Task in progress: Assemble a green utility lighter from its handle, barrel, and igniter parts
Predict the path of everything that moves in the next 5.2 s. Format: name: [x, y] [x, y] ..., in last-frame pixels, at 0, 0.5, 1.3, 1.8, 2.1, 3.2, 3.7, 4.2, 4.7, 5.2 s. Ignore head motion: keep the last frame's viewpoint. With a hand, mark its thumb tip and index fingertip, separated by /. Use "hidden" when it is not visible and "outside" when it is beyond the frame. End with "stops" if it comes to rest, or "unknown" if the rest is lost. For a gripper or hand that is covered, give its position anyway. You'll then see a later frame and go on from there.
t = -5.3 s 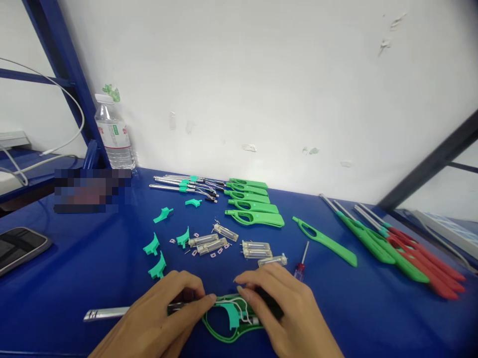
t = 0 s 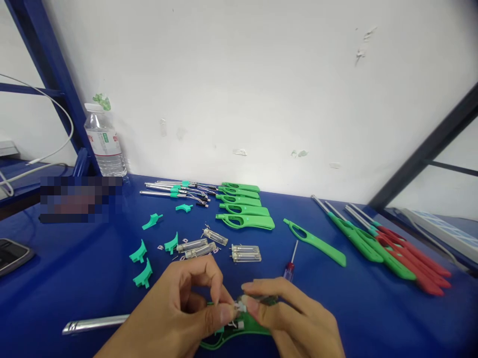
small metal valve lever: [237, 307] [241, 279] [238, 290] [238, 291] [237, 293] hidden hidden hidden hidden hidden
left hand: [252, 308]/[213, 305] [225, 294]/[236, 303] [221, 284]/[235, 294] [222, 285]/[237, 294] [224, 287]/[237, 297] [225, 289]/[241, 295] [225, 292]/[243, 297] [222, 288]/[238, 287] [226, 288]/[236, 296] [215, 291]/[231, 299]

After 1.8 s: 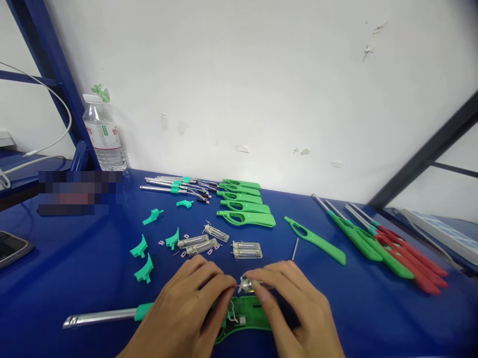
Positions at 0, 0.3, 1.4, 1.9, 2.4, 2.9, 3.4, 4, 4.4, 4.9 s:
left hand: [224, 281]/[239, 290] [226, 283]/[239, 293] [227, 284]/[243, 291] [227, 288]/[245, 293] [224, 283]/[240, 283] [229, 284]/[238, 292] [217, 287]/[233, 295] [221, 278]/[232, 290] [219, 280]/[234, 291] [221, 286]/[236, 298]
right hand: [258, 283]/[245, 279] [259, 284]/[245, 280] [256, 287]/[244, 288] [255, 290]/[244, 288] [254, 286]/[244, 286] [252, 288]/[243, 288] [252, 290]/[242, 290] [255, 286]/[245, 287] [255, 291]/[243, 291] [252, 294]/[241, 293]

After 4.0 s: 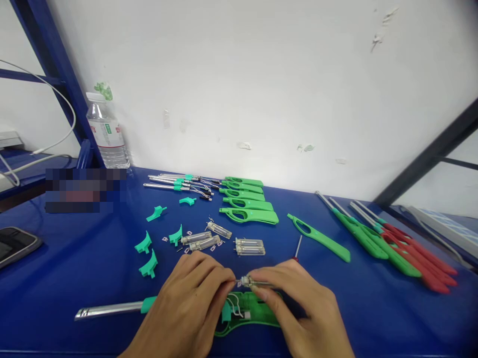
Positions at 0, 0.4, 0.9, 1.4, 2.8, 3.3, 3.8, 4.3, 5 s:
metal lighter barrel with teal collar: [117, 309] [117, 309] [117, 309] [117, 309] hidden [119, 296] [121, 299] stops
left hand: [224, 273]/[235, 286] [222, 275]/[237, 287] [224, 282]/[239, 293] [227, 282]/[245, 288] unknown
right hand: [257, 282]/[247, 283] [258, 287]/[246, 287] [255, 290]/[244, 289] [259, 283]/[250, 282] [264, 287]/[255, 286] [267, 286]/[259, 283] [268, 285]/[259, 282] [267, 289]/[258, 282] [267, 285]/[257, 287]

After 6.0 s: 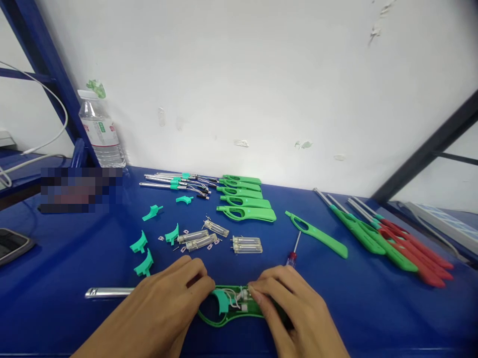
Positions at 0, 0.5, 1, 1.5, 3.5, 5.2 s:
metal lighter barrel with teal collar: [123, 292] [125, 292] [125, 293] [124, 293] [95, 294] hidden
left hand: [186, 289]/[208, 305] [227, 300]/[231, 282] [207, 313]/[231, 306] [209, 312]/[234, 303] [176, 284]/[208, 288] unknown
right hand: [258, 289]/[247, 299] [258, 289]/[246, 300] [259, 287]/[245, 298] [259, 289]/[247, 298] [322, 247]/[316, 237] unknown

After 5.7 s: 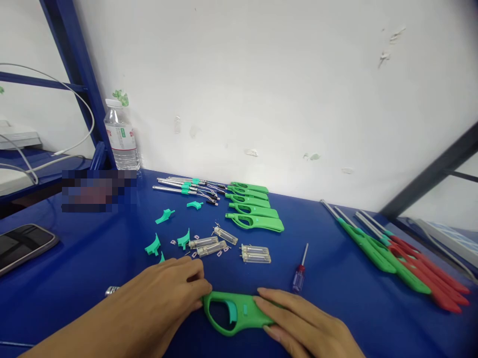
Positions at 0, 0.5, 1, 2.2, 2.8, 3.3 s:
green lighter handle shell with teal trigger: [246, 315] [247, 316] [247, 315] [249, 314] [259, 311] [264, 313]
metal lighter barrel with teal collar: hidden [117, 289] [121, 290] [126, 290] [186, 271] [161, 257]
green handle cover half: [246, 311] [247, 312] [247, 311] [249, 310] [260, 308] [265, 311]
right hand: [271, 327]/[252, 301] [262, 323]/[249, 305] [262, 323]/[250, 309] [260, 323]/[252, 307] [262, 324]/[255, 285] [262, 328]/[256, 284]

